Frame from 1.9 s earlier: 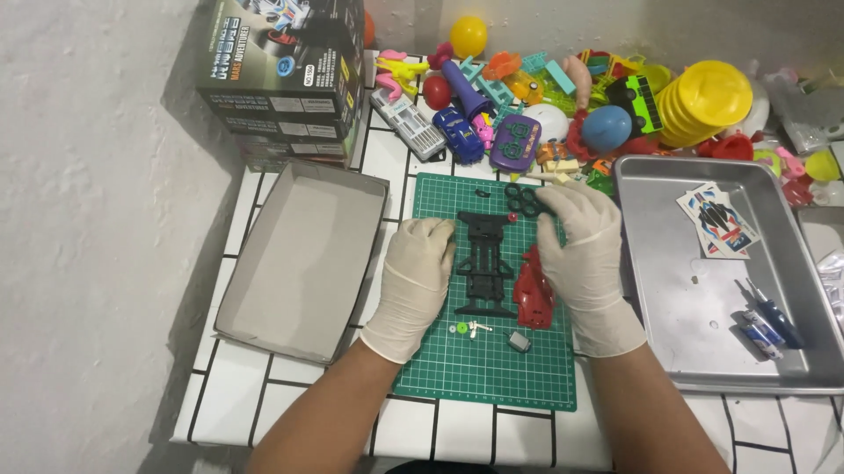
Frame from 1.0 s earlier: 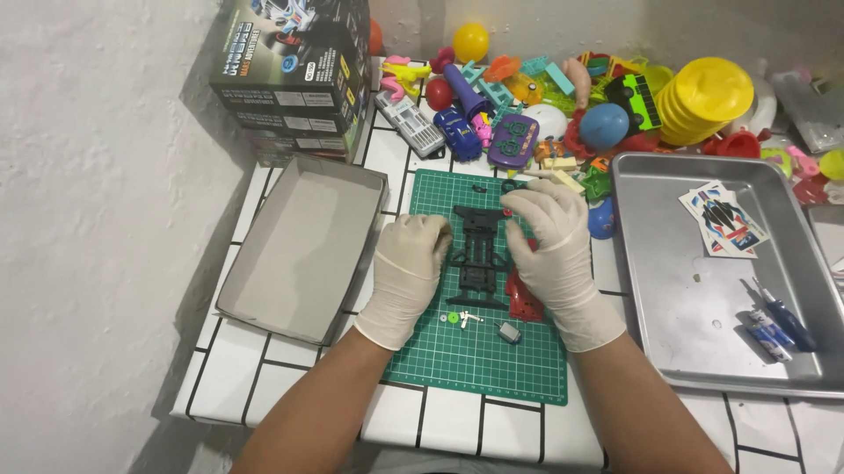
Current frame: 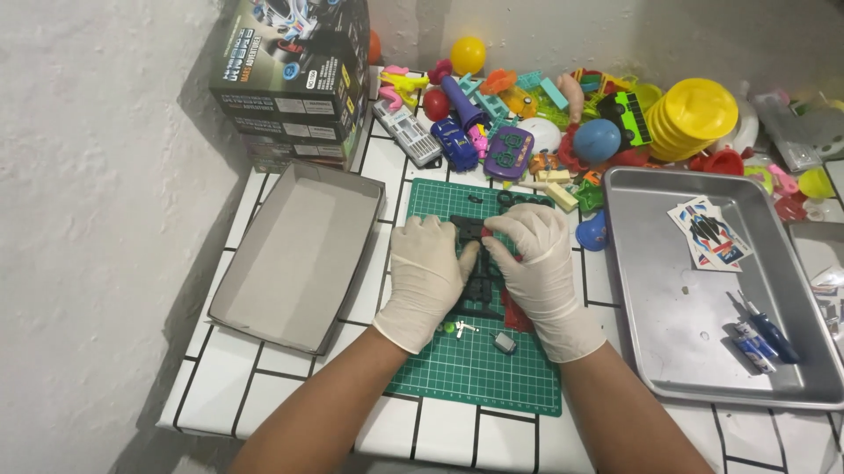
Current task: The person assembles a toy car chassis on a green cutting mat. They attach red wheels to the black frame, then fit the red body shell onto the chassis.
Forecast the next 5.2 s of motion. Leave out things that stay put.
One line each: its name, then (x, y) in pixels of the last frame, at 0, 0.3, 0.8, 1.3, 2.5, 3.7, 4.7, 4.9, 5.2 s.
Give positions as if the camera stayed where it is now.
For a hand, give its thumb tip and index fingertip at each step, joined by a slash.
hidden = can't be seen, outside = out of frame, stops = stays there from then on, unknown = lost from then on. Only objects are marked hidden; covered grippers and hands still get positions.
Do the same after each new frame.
black toy car chassis: (479, 269) (480, 269) (471, 264) (487, 289) (489, 300) (447, 241) (431, 224) (440, 237) (484, 280)
small red roller wheel: (485, 233) (496, 229) (537, 209) (505, 226) (499, 231) (414, 169) (383, 161) (402, 171) (467, 209)
left hand: (479, 247)/(451, 247) (469, 248)/(454, 254) (459, 240)/(454, 241) (493, 260)/(482, 239) (501, 273)/(497, 248) (448, 208)/(441, 192) (422, 197)/(415, 183) (434, 212)/(427, 194) (482, 252)/(476, 227)
right hand: (483, 237)/(485, 223) (494, 234)/(498, 220) (530, 214)/(540, 203) (498, 229)/(505, 214) (495, 239)/(496, 219) (525, 223)/(519, 198) (439, 249)/(437, 251) (469, 256)/(458, 247) (535, 206)/(534, 204)

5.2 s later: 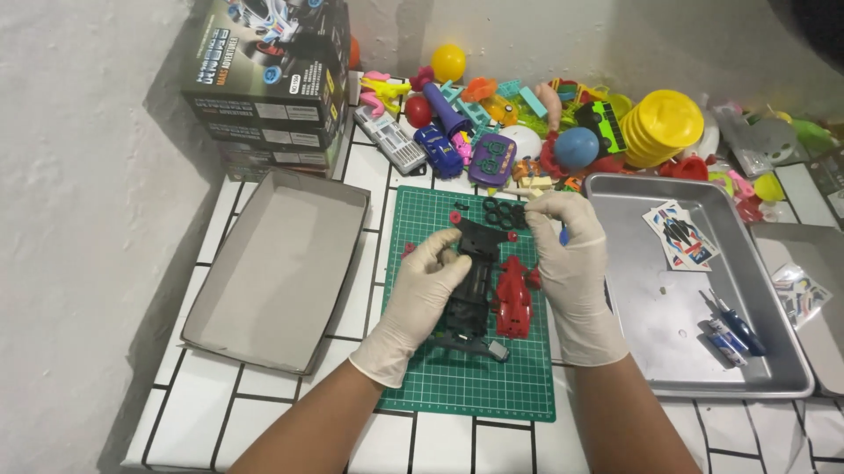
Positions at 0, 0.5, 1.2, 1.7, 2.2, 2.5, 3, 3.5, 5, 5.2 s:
black toy car chassis: (472, 288) (487, 304) (489, 306) (490, 308) (490, 308) (490, 309) (488, 310) (487, 311) (464, 277) (464, 277)
small red roller wheel: (455, 217) (481, 238) (485, 241) (485, 243) (484, 242) (485, 242) (486, 241) (486, 243) (434, 212) (433, 211)
left hand: (472, 260)/(463, 235) (488, 282)/(479, 234) (490, 284)/(484, 233) (490, 286)/(484, 234) (488, 285)/(483, 234) (489, 287)/(485, 235) (489, 286)/(485, 236) (490, 287)/(484, 235) (455, 250)/(439, 222) (456, 249)/(438, 222)
right hand: (524, 213)/(523, 211) (492, 236)/(492, 234) (490, 236)/(489, 234) (490, 236)/(489, 235) (489, 235)/(487, 234) (490, 237)/(489, 236) (489, 236)/(494, 240) (488, 240)/(489, 238) (521, 229)/(510, 213) (517, 228)/(510, 209)

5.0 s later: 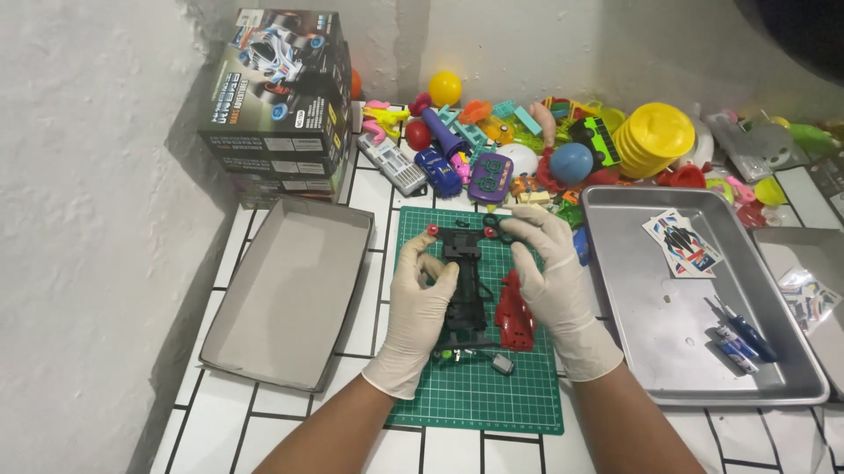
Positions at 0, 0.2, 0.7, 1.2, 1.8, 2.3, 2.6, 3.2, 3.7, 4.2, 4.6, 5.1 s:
small red roller wheel: (433, 230) (432, 229) (437, 233) (453, 237) (445, 226) (449, 231) (441, 238) (436, 248) (441, 250) (437, 243) stops
left hand: (454, 266)/(438, 239) (455, 264)/(437, 239) (460, 267)/(443, 244) (470, 278)/(456, 247) (462, 261)/(448, 244) (462, 263)/(448, 249) (456, 287)/(452, 261) (455, 288)/(456, 265) (458, 292)/(460, 269) (434, 254)/(435, 234) (387, 268)/(365, 212) (372, 301)/(342, 205)
right hand: (516, 243)/(505, 228) (512, 242)/(504, 224) (504, 244)/(502, 218) (506, 243)/(507, 239) (486, 263)/(486, 219) (498, 254)/(497, 228) (510, 246)/(507, 224) (511, 246)/(506, 230) (511, 246)/(504, 232) (508, 245)/(500, 229) (432, 292)/(423, 282) (422, 271)/(411, 262)

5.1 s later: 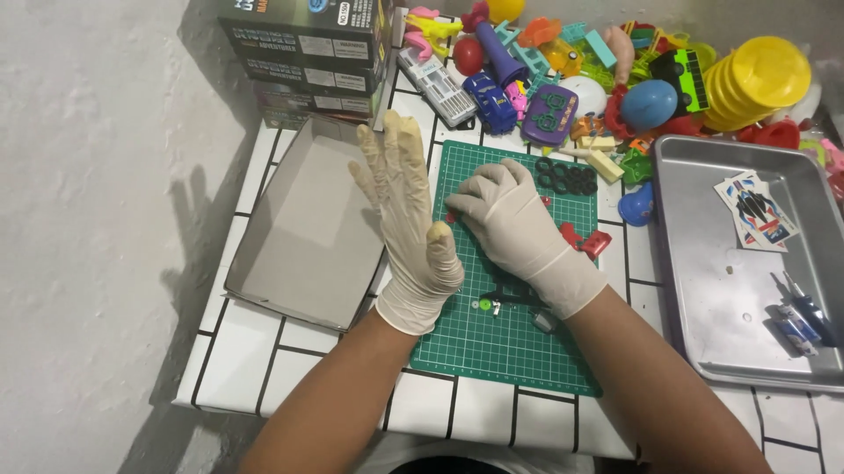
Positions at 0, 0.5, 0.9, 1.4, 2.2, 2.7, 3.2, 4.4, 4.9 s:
black toy car chassis: (518, 255) (518, 255) (516, 251) (511, 235) stops
small red roller wheel: (451, 217) (515, 216) (576, 216) (567, 225) (541, 290) stops
left hand: (438, 248)/(403, 129) (510, 214)/(520, 184) (531, 301)/(535, 250) (525, 284)/(522, 243) (517, 291)/(523, 243) (517, 292)/(524, 244) (517, 293)/(523, 245) (427, 225)/(379, 165) (421, 221)/(383, 163)
right hand: (466, 216)/(454, 206) (522, 213)/(519, 204) (582, 217)/(575, 199) (561, 233)/(568, 208) (547, 293)/(537, 291) (545, 294)/(538, 292) (550, 299)/(559, 288) (459, 244)/(453, 240) (445, 234)/(457, 232)

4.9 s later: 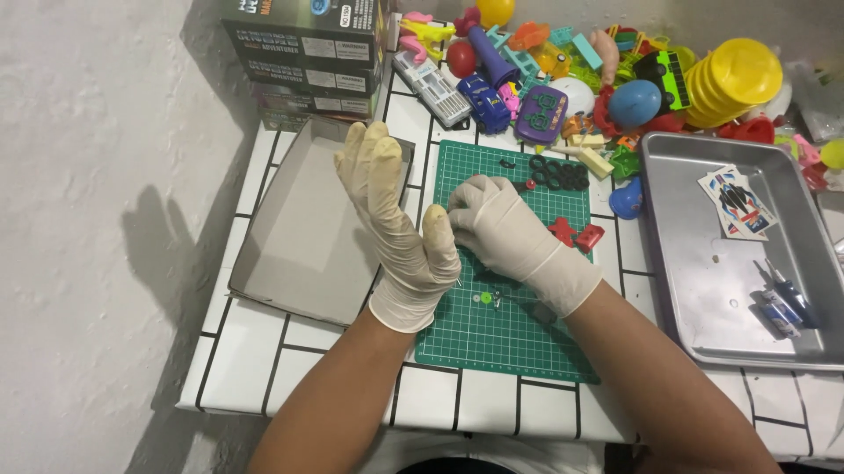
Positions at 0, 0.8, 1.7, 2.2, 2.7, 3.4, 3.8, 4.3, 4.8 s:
left hand: (431, 208)/(394, 152) (561, 237)/(553, 223) (565, 239)/(558, 238) (534, 285)/(537, 231) (519, 286)/(531, 250) stops
right hand: (445, 229)/(457, 227) (561, 234)/(562, 230) (554, 244)/(557, 241) (549, 260)/(554, 255) (544, 278)/(543, 274) stops

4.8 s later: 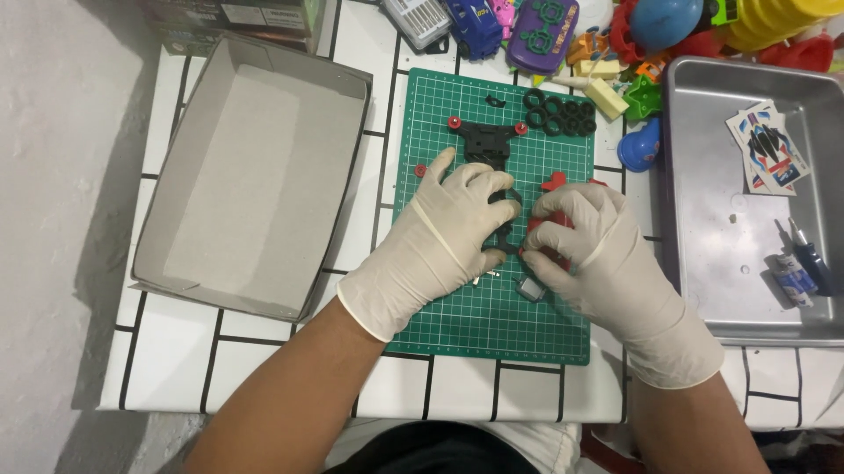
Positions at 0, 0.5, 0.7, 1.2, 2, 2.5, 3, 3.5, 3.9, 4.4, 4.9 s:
small red roller wheel: (421, 170) (421, 170) (421, 170) (421, 170) (421, 170) hidden hidden hidden hidden (475, 240) (453, 246)
left hand: (502, 257)/(514, 216) (502, 257)/(514, 216) (498, 261)/(510, 212) (500, 260)/(510, 212) (499, 261)/(509, 214) (479, 173)/(481, 133) (425, 159)/(414, 151) (499, 187)/(494, 185) (525, 223)/(522, 208) (468, 200)/(475, 169) (469, 199)/(466, 173)
right hand: (528, 252)/(533, 251) (533, 256)/(540, 250) (537, 248)/(538, 241) (529, 244)/(538, 248) (529, 245)/(540, 250) (553, 220)/(555, 196) (560, 213)/(553, 193) (519, 229)/(531, 196) (517, 223)/(529, 202) (473, 250)/(480, 233) (456, 251)/(452, 239)

